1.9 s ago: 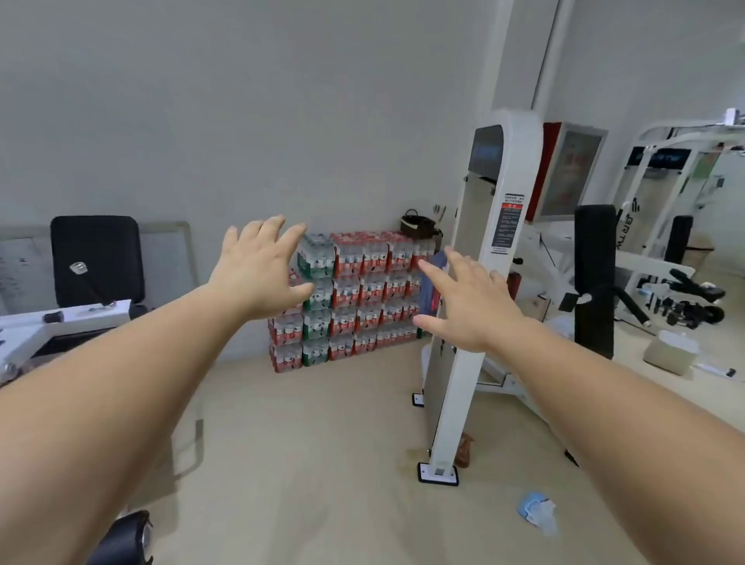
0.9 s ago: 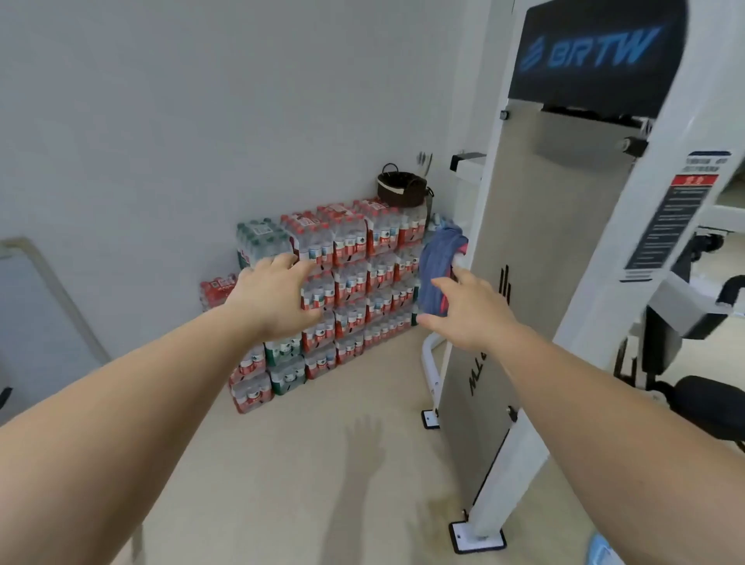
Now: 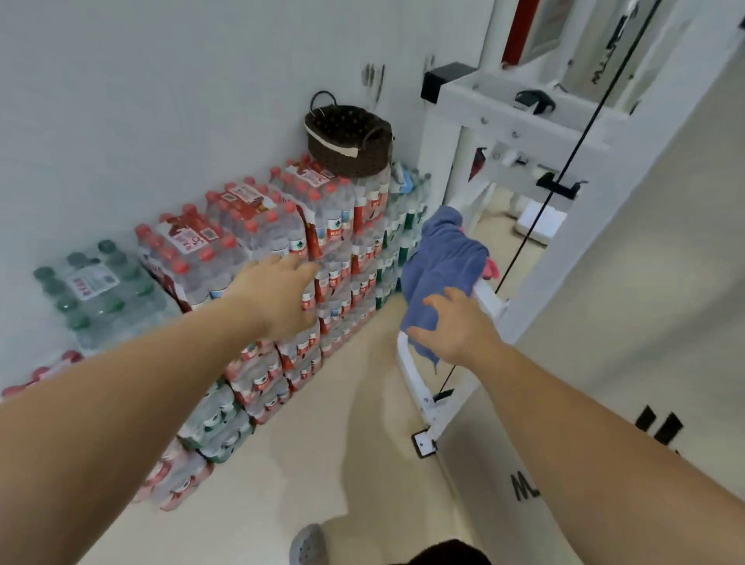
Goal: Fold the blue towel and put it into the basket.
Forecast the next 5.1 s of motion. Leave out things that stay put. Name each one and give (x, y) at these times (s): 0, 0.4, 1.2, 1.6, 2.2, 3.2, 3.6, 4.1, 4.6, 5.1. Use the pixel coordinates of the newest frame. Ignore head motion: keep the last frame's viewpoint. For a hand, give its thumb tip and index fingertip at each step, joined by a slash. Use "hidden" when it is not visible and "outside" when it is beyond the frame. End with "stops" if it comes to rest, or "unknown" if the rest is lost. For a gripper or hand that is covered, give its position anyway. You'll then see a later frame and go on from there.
blue towel: (440, 274) (440, 274) (439, 281) (440, 267) (395, 200) (158, 289) (175, 285) (204, 264) (218, 249) (213, 236)
left hand: (321, 311)/(317, 258) (369, 260)/(368, 229) (411, 249)/(411, 248) (422, 234)/(423, 230) (355, 170)/(353, 177) (77, 216)/(60, 216) (86, 260)/(71, 273) (126, 227)/(116, 227) (138, 219)/(119, 228) (121, 277)/(95, 293)
right hand: (406, 328)/(426, 299) (415, 266)/(431, 249) (438, 232)/(441, 237) (436, 187)/(436, 196) (378, 135)/(378, 137) (212, 251)/(219, 248) (225, 206)/(225, 214) (247, 178)/(249, 185) (243, 166)/(251, 167) (133, 251)/(116, 241)

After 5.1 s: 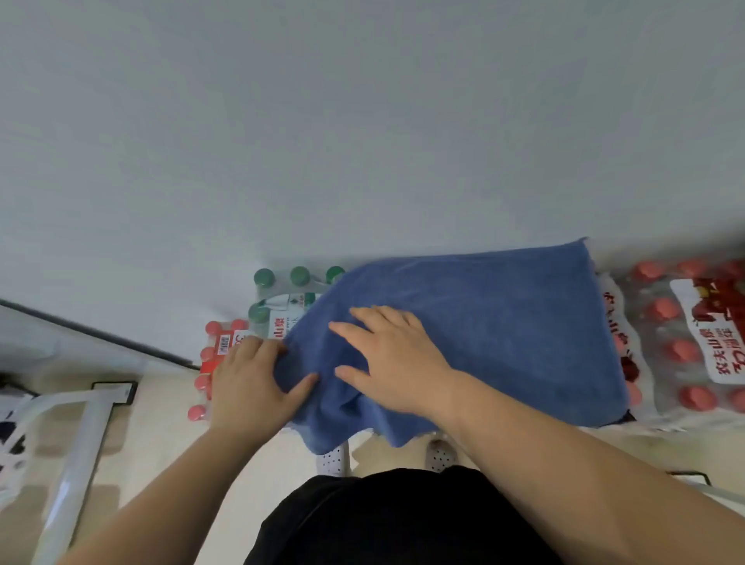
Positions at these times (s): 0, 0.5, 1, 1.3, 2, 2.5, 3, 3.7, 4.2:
blue towel: (460, 332) (408, 331) (404, 328) (407, 334) (385, 367) (378, 322) (359, 331) (331, 336) (312, 329)
left hand: (310, 376)/(279, 366) (287, 318)/(271, 329) (278, 350)/(272, 361) (263, 384)/(269, 378) (218, 380)/(228, 387) (205, 389)/(211, 388) (229, 322)/(235, 344) (199, 310)/(204, 314) (213, 316)/(210, 321)
right hand: (338, 366)/(335, 318) (355, 355)/(357, 311) (359, 383)/(372, 389) (326, 365)/(335, 368) (310, 320)/(305, 322) (258, 345)/(250, 299) (243, 348)/(250, 295) (218, 303)/(241, 296) (210, 286)/(213, 308)

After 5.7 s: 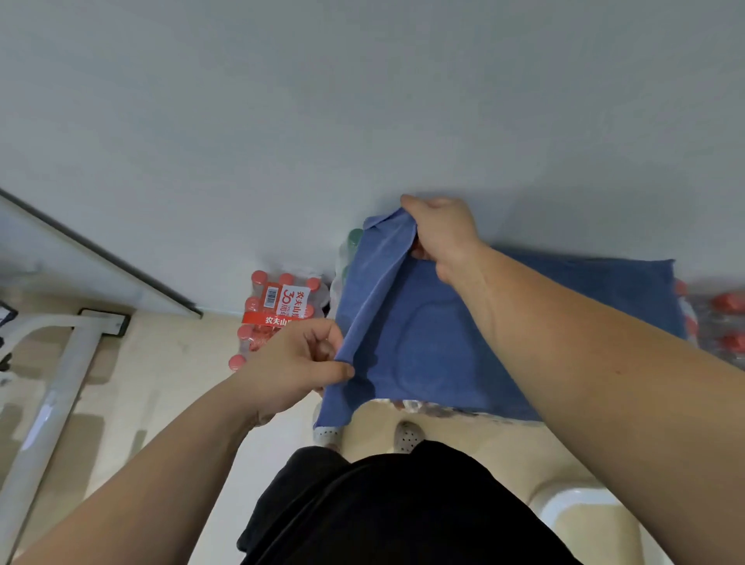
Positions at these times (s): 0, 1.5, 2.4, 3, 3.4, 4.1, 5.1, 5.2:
blue towel: (477, 332) (550, 345) (482, 351) (471, 354) (470, 348) (474, 343) (460, 323) (461, 326)
left hand: (352, 372)/(348, 364) (420, 369)/(401, 382) (345, 428)/(332, 439) (360, 284)/(357, 269) (375, 251)/(380, 252) (390, 249)/(377, 259) (425, 316)/(408, 330) (447, 364)/(425, 382)
right hand: (403, 200)/(407, 217) (481, 290)/(471, 275) (363, 309)/(370, 278) (441, 309)/(443, 279) (472, 301)/(482, 277) (550, 309)/(549, 294) (456, 280)/(449, 259) (454, 282)/(447, 259)

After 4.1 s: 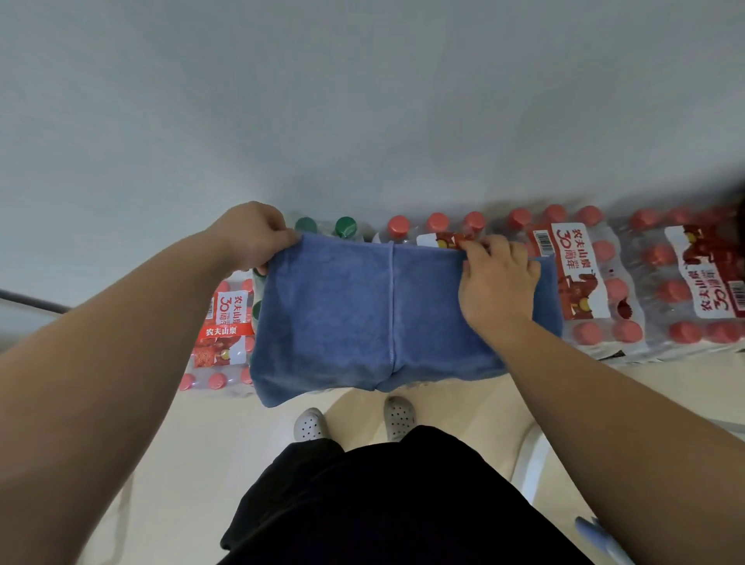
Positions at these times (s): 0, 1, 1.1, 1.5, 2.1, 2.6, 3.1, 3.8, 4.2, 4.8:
blue towel: (402, 312) (384, 295) (386, 298) (387, 299) (383, 303) (379, 299) (402, 302) (441, 289) (447, 287) (429, 296)
left hand: (295, 235)/(284, 248) (338, 296)/(318, 315) (371, 339)/(347, 363) (397, 362)/(384, 394) (381, 356)/(383, 378) (377, 344)/(371, 367) (379, 347)/(374, 371) (503, 341)/(494, 350) (559, 337)/(522, 354) (383, 253)/(350, 222)
right hand: (470, 262)/(470, 247) (368, 252)/(361, 233) (367, 256)/(359, 233) (357, 255)/(351, 231) (365, 255)/(360, 235) (374, 243)/(365, 229) (376, 226)/(359, 216) (484, 231)/(481, 242) (519, 235)/(532, 253) (498, 218)/(499, 220)

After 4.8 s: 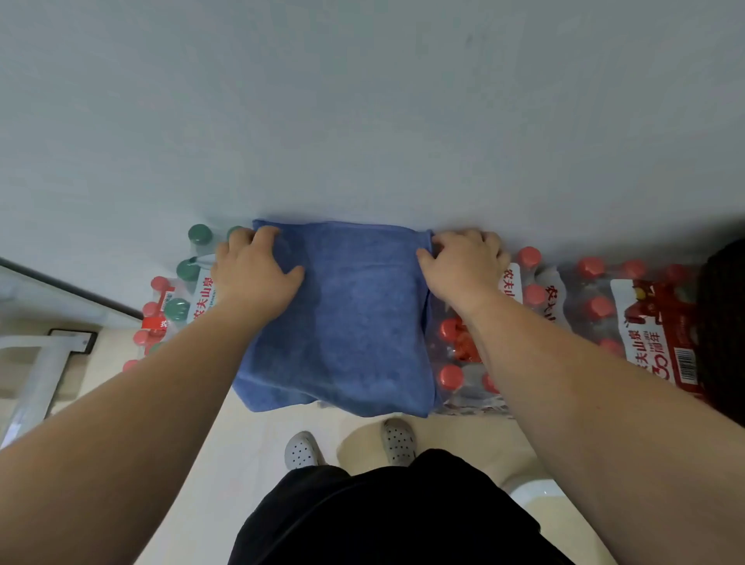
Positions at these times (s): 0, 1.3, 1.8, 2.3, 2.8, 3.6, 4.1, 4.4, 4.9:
blue towel: (343, 317) (333, 314) (326, 332) (268, 336) (221, 401) (226, 472) (254, 376) (263, 353) (280, 329)
left hand: (299, 268)/(273, 235) (258, 245)/(262, 240) (229, 278)/(236, 275) (164, 265)/(150, 263) (99, 342)/(55, 351) (1, 375)/outside (142, 315)/(133, 316) (174, 280)/(173, 283) (186, 253)/(195, 247)
right hand: (422, 247)/(432, 250) (417, 238)/(416, 232) (399, 263)/(387, 256) (389, 268)/(373, 265) (420, 320)/(382, 350) (459, 333)/(477, 356) (392, 313)/(387, 315) (397, 298)/(393, 304) (383, 276)/(379, 268)

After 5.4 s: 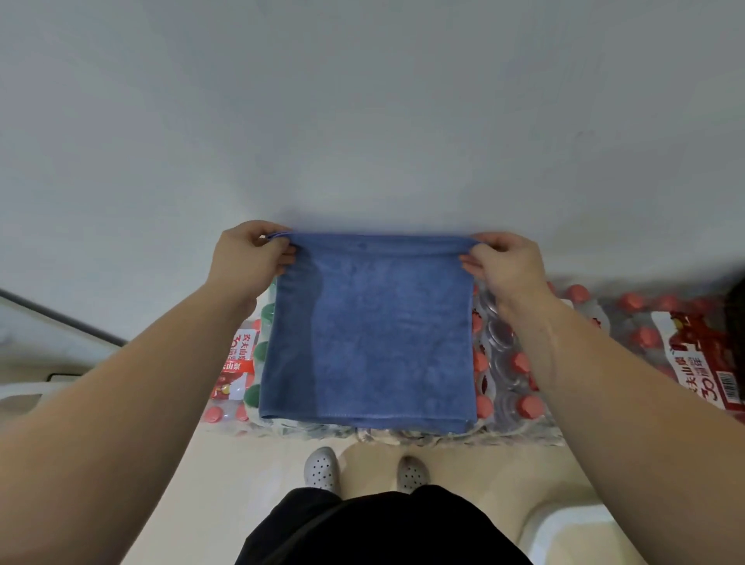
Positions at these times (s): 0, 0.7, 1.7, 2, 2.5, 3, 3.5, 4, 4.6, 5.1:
blue towel: (372, 332) (372, 371) (366, 352) (369, 342) (365, 341) (371, 342) (421, 343) (436, 344) (442, 343) (433, 345)
left hand: (279, 246)/(290, 238) (257, 393)/(271, 379) (342, 343)/(316, 298) (343, 330)/(319, 286) (297, 324)/(282, 323) (303, 321)/(301, 318) (404, 306)/(409, 284) (455, 332)/(459, 313) (473, 363)/(436, 307) (428, 359)/(382, 320)
right hand: (473, 253)/(469, 244) (482, 409)/(473, 399) (382, 356)/(412, 306) (385, 346)/(415, 295) (329, 358)/(371, 300) (339, 408)/(367, 348) (456, 356)/(454, 325) (472, 360)/(463, 331) (467, 351)/(464, 315) (446, 320)/(437, 295)

